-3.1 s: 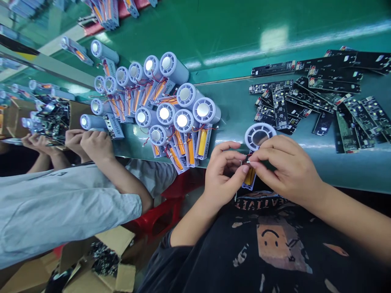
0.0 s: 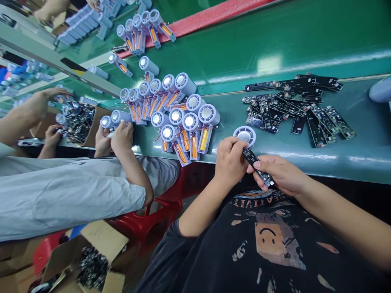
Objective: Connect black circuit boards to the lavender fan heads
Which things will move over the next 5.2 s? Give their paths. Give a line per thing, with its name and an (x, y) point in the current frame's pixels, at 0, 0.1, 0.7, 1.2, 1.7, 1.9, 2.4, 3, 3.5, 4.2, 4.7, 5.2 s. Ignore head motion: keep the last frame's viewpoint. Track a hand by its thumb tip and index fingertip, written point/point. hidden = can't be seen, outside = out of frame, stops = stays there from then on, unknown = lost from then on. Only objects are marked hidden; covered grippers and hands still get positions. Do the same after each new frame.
lavender fan body with yellow battery: (244, 142) (244, 143) (223, 152) (219, 152) (223, 147) (229, 143) (228, 146) (218, 141) (230, 135) (236, 121) outside outside
black circuit board: (258, 167) (257, 167) (234, 163) (234, 163) (242, 157) (248, 151) (238, 151) (232, 145) (249, 144) (252, 138) outside outside
left hand: (246, 151)/(248, 146) (245, 150)/(248, 147) (237, 155)/(244, 151) (241, 156)/(242, 156) (235, 152)/(253, 140) (238, 152)/(248, 137) (238, 150)/(252, 130) (246, 151)/(249, 139) (250, 153)/(250, 146) (253, 156)/(253, 129) (243, 157)/(237, 132) (221, 155)/(221, 141)
right hand: (250, 163)/(249, 172) (249, 164)/(248, 173) (247, 166)/(249, 170) (249, 163)/(255, 166) (250, 158)/(258, 164) (254, 157)/(251, 150) (254, 159)/(252, 150) (255, 155)/(249, 151) (264, 157)/(264, 149) (262, 158)/(250, 154) (385, 140)/(386, 125) (390, 126)/(385, 116)

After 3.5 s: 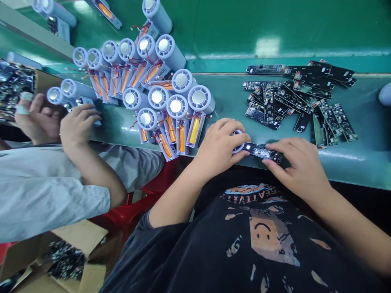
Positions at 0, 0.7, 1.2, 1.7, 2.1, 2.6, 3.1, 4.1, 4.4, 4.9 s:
lavender fan body with yellow battery: (246, 146) hidden outside outside outside hidden hidden hidden hidden hidden
black circuit board: (263, 152) (272, 147) outside outside outside hidden hidden hidden hidden hidden
lavender fan body with yellow battery: (199, 112) (199, 112) (199, 112) (199, 112) (199, 112) (201, 113) (250, 121) (244, 126) (244, 126) (248, 127)
black circuit board: hidden hidden hidden hidden hidden hidden (274, 114) (278, 148) (249, 157) (235, 137)
left hand: (247, 151)/(248, 143) (251, 155)/(256, 124) (240, 156)/(237, 126) (214, 152)/(216, 136) (187, 144)/(181, 130) (210, 139)/(205, 126) (250, 155)/(253, 144) (235, 146)/(239, 135) (241, 161)/(247, 154) (242, 140)/(244, 139)
right hand: (263, 157)/(263, 147) (260, 157)/(247, 152) (390, 148)/outside outside/(388, 120) (389, 132)/(389, 121) (298, 146)/(298, 135) (282, 120)/(276, 113) (301, 139)/(288, 137) (264, 165)/(255, 156) (259, 167)/(249, 166)

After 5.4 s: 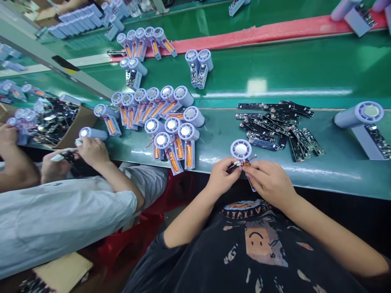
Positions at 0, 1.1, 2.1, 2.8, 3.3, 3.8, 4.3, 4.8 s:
left hand: (240, 168)/(243, 166) (240, 166)/(237, 168) (226, 171)/(234, 163) (230, 172)/(235, 165) (229, 172)/(229, 162) (233, 168)/(233, 164) (232, 165)/(231, 163) (232, 164)/(233, 162)
right hand: (250, 173)/(244, 170) (240, 164)/(238, 166) (239, 162)/(241, 172) (235, 163)/(237, 170) (243, 165)/(244, 163) (245, 164)/(245, 154) (243, 168)/(239, 163) (240, 159)/(238, 163)

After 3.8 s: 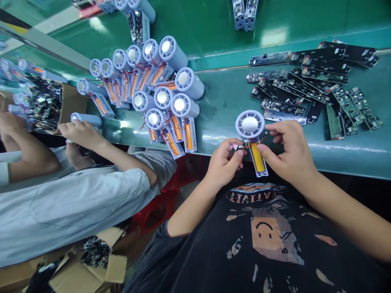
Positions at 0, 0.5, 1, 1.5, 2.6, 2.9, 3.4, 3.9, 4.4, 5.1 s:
black circuit board: (237, 150) (240, 150) (240, 148) (241, 147) (242, 153) (238, 152) (245, 159) (244, 158) (244, 159) (241, 163)
left hand: (244, 151)/(243, 145) (241, 147)/(241, 144) (242, 146)/(243, 143) (243, 147)/(246, 143) (240, 156)/(250, 148) (238, 156)/(247, 149) (255, 164)/(260, 153) (250, 156)/(254, 153) (260, 160)/(250, 163) (249, 156)/(244, 147)
right hand: (260, 146)/(260, 132) (257, 151)/(252, 145) (252, 140)/(250, 144) (251, 141)/(252, 145) (258, 141)/(268, 147) (262, 136)/(260, 139) (260, 142)/(258, 140) (256, 157)/(256, 162) (255, 159)/(252, 158) (254, 150)/(254, 154)

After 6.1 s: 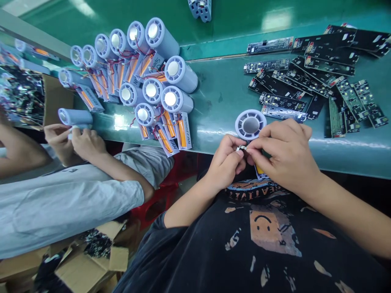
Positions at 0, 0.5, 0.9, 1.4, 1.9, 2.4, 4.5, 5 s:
lavender fan body with yellow battery: (253, 138) (253, 137) (252, 138) (254, 137) (259, 138) (256, 139) (263, 115) (271, 113)
black circuit board: (240, 152) (241, 152) (239, 161) (242, 169) (242, 153) (245, 157) hidden hidden
left hand: (245, 152)/(241, 147) (246, 151)/(243, 147) (248, 145)/(246, 148) (252, 147)/(247, 148) (250, 155)/(246, 142) (249, 155)/(251, 155) (262, 148)/(278, 131) (263, 139)/(266, 124)
right hand: (250, 143)/(252, 153) (251, 143)/(252, 153) (248, 144)/(253, 154) (251, 143)/(252, 150) (264, 150)/(260, 153) (255, 154)/(250, 158) unknown

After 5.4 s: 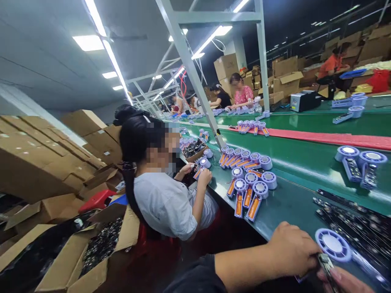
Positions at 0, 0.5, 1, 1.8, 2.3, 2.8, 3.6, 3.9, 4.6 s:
lavender fan body with yellow battery: (331, 250) (326, 257) (328, 265) (325, 264) (318, 260) (320, 263) (317, 271) (332, 273) (329, 261)
black circuit board: hidden outside outside (351, 284) (349, 282) (342, 282) outside (351, 291) (356, 283)
left hand: (319, 263)/(315, 256) (314, 256)/(332, 244) (320, 260)/(328, 238) (315, 283)/(327, 275) (317, 280)/(325, 272) (313, 260)/(334, 244) (316, 266)/(334, 275) (331, 266)/(330, 270) (325, 257)/(333, 266)

